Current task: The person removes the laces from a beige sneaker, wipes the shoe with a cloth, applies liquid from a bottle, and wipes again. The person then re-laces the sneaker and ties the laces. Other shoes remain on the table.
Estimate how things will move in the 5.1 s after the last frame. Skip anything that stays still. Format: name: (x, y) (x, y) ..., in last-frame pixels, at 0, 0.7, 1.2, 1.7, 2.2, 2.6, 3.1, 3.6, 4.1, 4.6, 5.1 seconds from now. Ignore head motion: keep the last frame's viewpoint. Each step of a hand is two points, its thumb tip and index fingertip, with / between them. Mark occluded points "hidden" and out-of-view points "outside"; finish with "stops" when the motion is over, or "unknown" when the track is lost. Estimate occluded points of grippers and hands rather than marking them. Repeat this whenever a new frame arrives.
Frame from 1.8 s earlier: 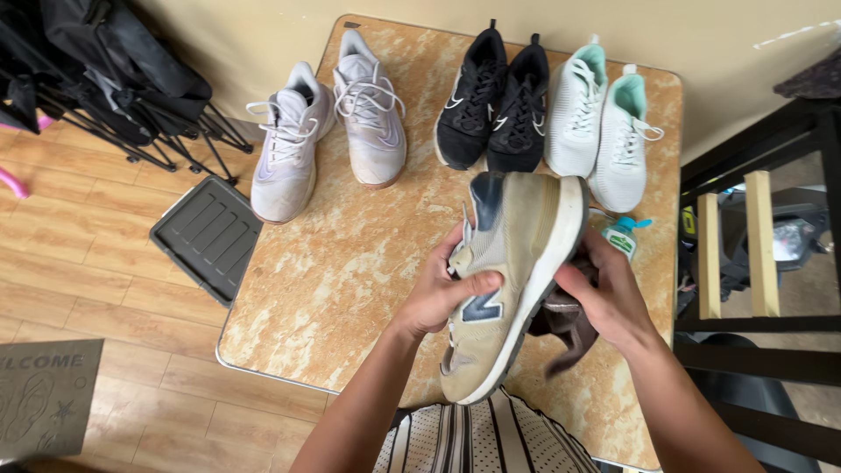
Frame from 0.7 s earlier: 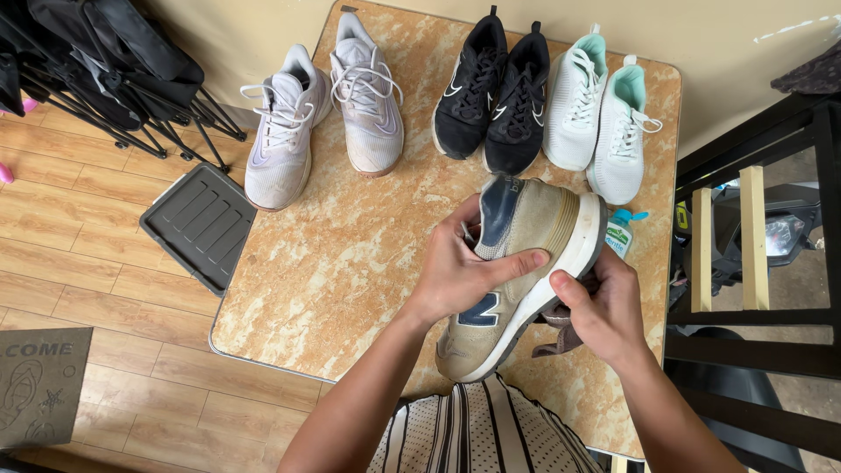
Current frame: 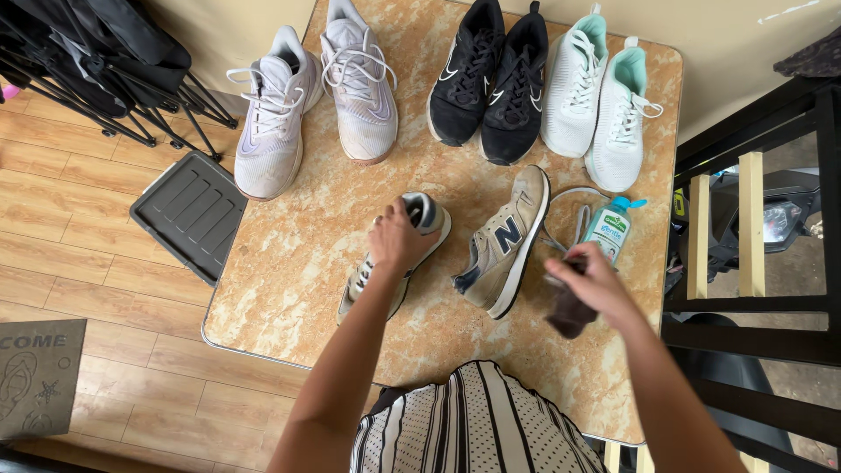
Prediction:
dark brown cloth: (570, 302) (538, 315) (537, 313) (537, 315) (535, 317) (535, 318) (526, 343) (526, 333) (538, 327) (533, 326) (567, 307)
left hand: (440, 236)/(400, 203) (500, 281)/(479, 270) (498, 276)/(480, 269) (499, 285)/(484, 267) (503, 306)/(481, 255) (501, 309)/(474, 251) (491, 294)/(480, 263) (493, 297)/(478, 268) (504, 292)/(480, 262) (512, 289)/(488, 266) (535, 297)/(530, 295)
right hand: (548, 267)/(566, 262) (513, 282)/(526, 275) (514, 279)/(526, 272) (515, 280)/(526, 274) (515, 282)/(524, 276) (515, 283)/(524, 276) (499, 307)/(503, 301) (509, 308)/(511, 300) (536, 300)/(534, 295) (560, 291)/(546, 289) (556, 300)/(563, 297)

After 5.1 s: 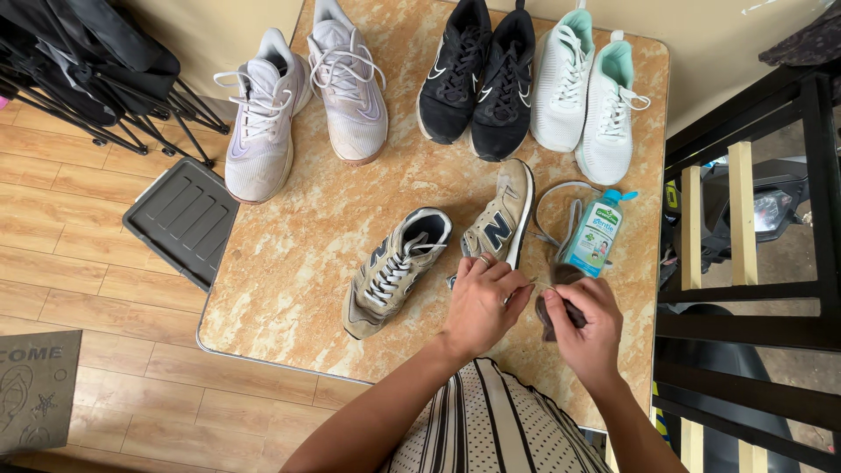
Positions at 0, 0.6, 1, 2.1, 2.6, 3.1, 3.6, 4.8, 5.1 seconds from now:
beige sneaker without laces: (499, 227) (499, 227) (499, 227) (499, 238) (503, 238) (501, 237) (502, 236) (517, 236) (517, 236)
dark brown cloth: (559, 300) (528, 347) (527, 343) (554, 347) (545, 343) (541, 345) (522, 273) (539, 281) (539, 279)
left hand: (526, 290)/(521, 288) (511, 288)/(520, 270) (511, 278)/(517, 264) (494, 296)/(458, 263) (491, 317)/(466, 267) (486, 327)/(465, 267) (491, 268)/(474, 276) (503, 266)/(491, 269) (500, 265)/(487, 275)
right hand: (547, 292)/(554, 290) (546, 293)/(549, 310) (544, 290)/(547, 304) (536, 308)/(548, 318) (526, 306)/(537, 314) (522, 310)/(534, 316) (518, 268)/(532, 244) (514, 294)/(539, 262) (518, 292)/(539, 260)

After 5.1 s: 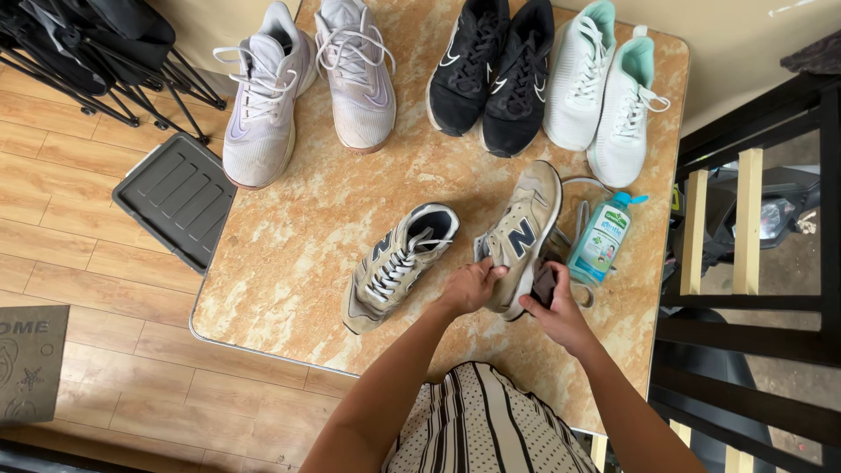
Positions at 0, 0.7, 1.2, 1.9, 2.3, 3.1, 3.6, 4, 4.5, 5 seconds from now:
beige sneaker without laces: (522, 239) (523, 251) (509, 244) (502, 247) stops
dark brown cloth: (543, 285) (548, 291) (518, 318) (541, 229) (534, 335) (579, 254) (553, 244) (505, 329) (512, 338) (544, 374)
left hand: (504, 269)/(488, 277) (506, 274)/(489, 278) (489, 263)/(473, 276) (484, 261)/(468, 278) (482, 260)/(468, 271) stops
right hand: (521, 297)/(543, 265) (544, 273)/(552, 257) (512, 301)/(502, 309) (528, 249)/(539, 224) (507, 274)/(516, 266) (576, 212)/(581, 200) (520, 270)/(532, 236) (486, 331)/(486, 302) (492, 331)/(492, 310) (583, 226)/(646, 226)

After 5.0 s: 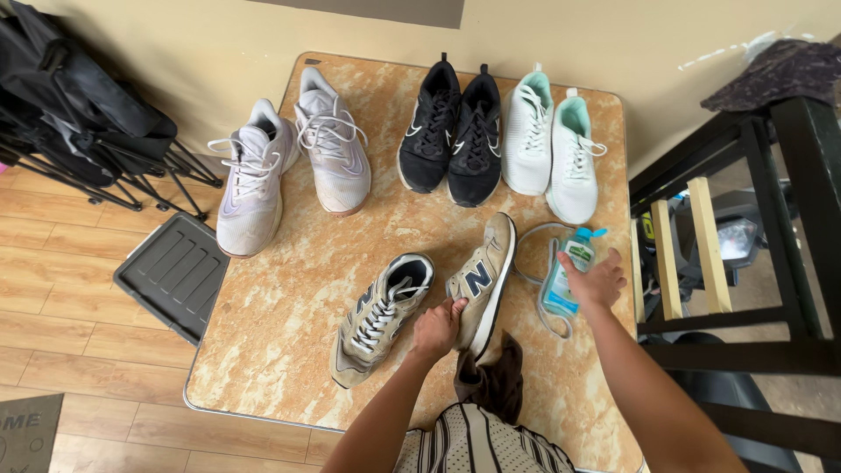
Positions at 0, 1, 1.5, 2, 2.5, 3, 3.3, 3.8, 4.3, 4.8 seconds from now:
beige sneaker without laces: (481, 284) (577, 213) (584, 230) (557, 227) (547, 226) (559, 231) (551, 227) (501, 216) (489, 230) (480, 250)
clear bottle with blue cap: (568, 273) (628, 283) (631, 312) (615, 332) (606, 308) stops
left hand: (464, 300)/(455, 309) (527, 277)/(532, 283) (512, 283)/(527, 300) (525, 305)/(494, 331) (536, 318)/(507, 343) (536, 345)/(533, 349) (526, 330)/(531, 336) (552, 350)/(529, 311) (541, 366)/(545, 346) (525, 387)/(529, 344)
right hand: (557, 257)/(615, 251) (620, 259)/(698, 233) (616, 277)/(641, 245) (592, 270)/(615, 241) (577, 363)/(587, 283) (599, 382)/(598, 292) (592, 377)/(604, 293) (573, 319)/(594, 282) (576, 330)/(583, 278) (581, 297)/(579, 273)

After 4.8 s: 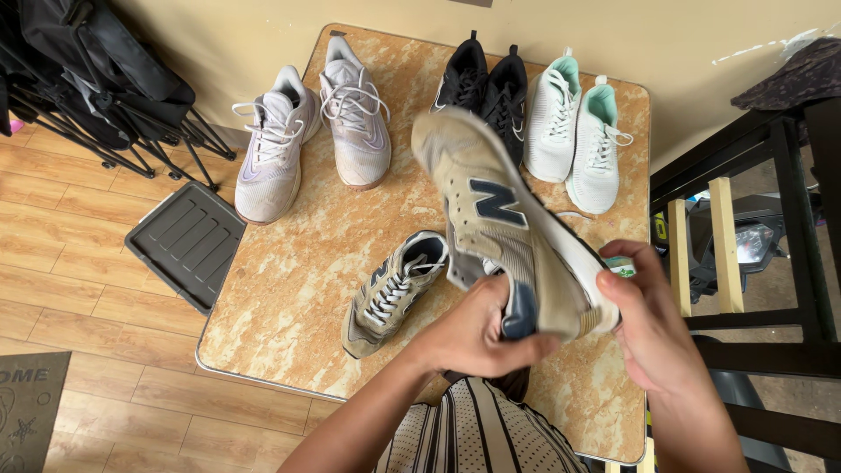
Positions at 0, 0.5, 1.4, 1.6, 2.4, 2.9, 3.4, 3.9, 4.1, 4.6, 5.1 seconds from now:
beige sneaker without laces: (510, 221) (519, 286) (496, 293) (496, 285) (492, 285) (492, 284) (490, 283) (494, 284) (494, 285) (496, 290) (515, 275)
left hand: (549, 354)/(556, 314) (531, 272)/(523, 266) (494, 236)/(507, 250) (491, 229)/(505, 241) (500, 274)/(494, 253) (503, 253)/(503, 251) (505, 249)/(503, 244) (513, 246)/(502, 242) (513, 247)/(502, 239) (511, 252)/(496, 234) (517, 303)/(528, 285)
right hand: (608, 274)/(605, 253) (586, 274)/(560, 254) (518, 294)/(542, 237) (513, 289)/(534, 231) (521, 282)/(538, 231) (518, 276)/(545, 234) (519, 275)/(546, 231) (530, 275)/(549, 232) (531, 276)/(548, 232) (544, 271)/(549, 232) (551, 309)/(549, 259)

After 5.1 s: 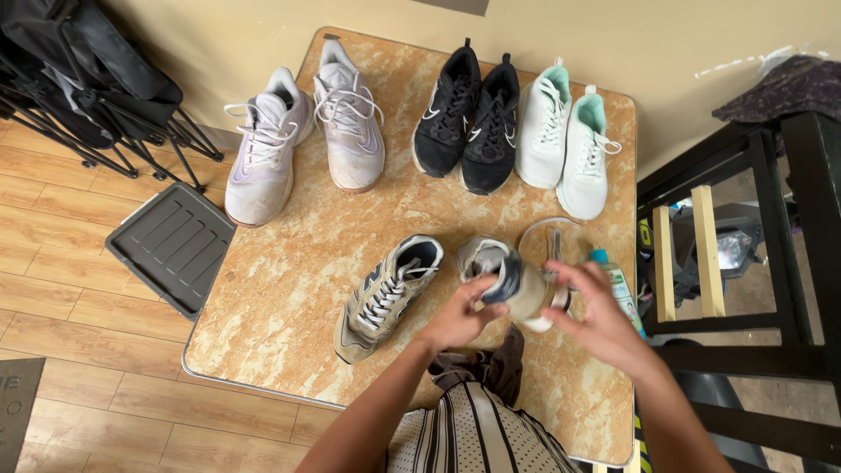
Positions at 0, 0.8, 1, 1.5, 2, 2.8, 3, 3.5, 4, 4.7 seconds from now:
beige sneaker without laces: (510, 281) (498, 292) (498, 282) (517, 261) (521, 257) (524, 250) (525, 250) (529, 253) (528, 231) (493, 264)
left hand: (512, 310)/(523, 292) (516, 329)/(513, 289) (513, 297)/(510, 270) (525, 254)/(516, 243) (528, 241)/(517, 232) (547, 228)/(524, 227) (547, 226)/(527, 228) (547, 221)/(530, 232) (521, 219)/(513, 211) (474, 319)/(468, 299)
right hand: (545, 316)/(543, 266) (531, 311)/(535, 317) (539, 303)/(542, 304) (539, 318)/(542, 319) (541, 318)/(543, 320) (539, 289)/(546, 288) (539, 291)/(544, 290) (536, 295)/(541, 296) (608, 281)/(645, 276) (505, 370)/(519, 361)

